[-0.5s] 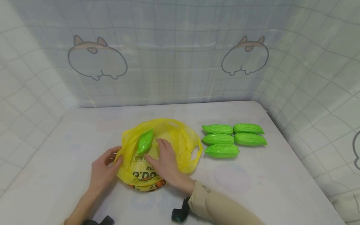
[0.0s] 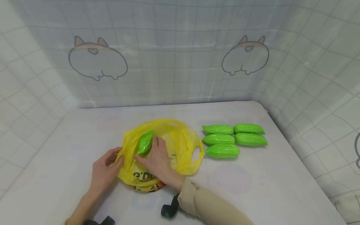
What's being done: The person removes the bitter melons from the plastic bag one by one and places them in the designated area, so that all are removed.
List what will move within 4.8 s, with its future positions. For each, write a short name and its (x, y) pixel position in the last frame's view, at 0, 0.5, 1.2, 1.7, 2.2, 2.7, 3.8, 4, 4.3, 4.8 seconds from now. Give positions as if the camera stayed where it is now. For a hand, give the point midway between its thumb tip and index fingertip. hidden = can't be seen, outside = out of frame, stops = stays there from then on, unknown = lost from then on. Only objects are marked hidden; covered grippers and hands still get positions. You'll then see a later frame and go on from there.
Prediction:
green bitter melon: (146, 142) (147, 141) (150, 138) (152, 138) (152, 142) (157, 148) (171, 149) (174, 148) (185, 146) (210, 146)
right hand: (139, 146) (143, 145) (150, 142) (154, 140) (158, 143) (165, 147) (180, 148) (185, 148) (197, 146) (222, 146)

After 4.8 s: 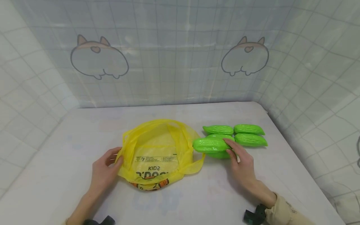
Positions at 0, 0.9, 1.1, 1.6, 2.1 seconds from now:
green bitter melon: (211, 146) (240, 144) (245, 144) (255, 145) (258, 148)
right hand: (222, 146) (253, 145) (257, 145) (269, 147) (272, 149)

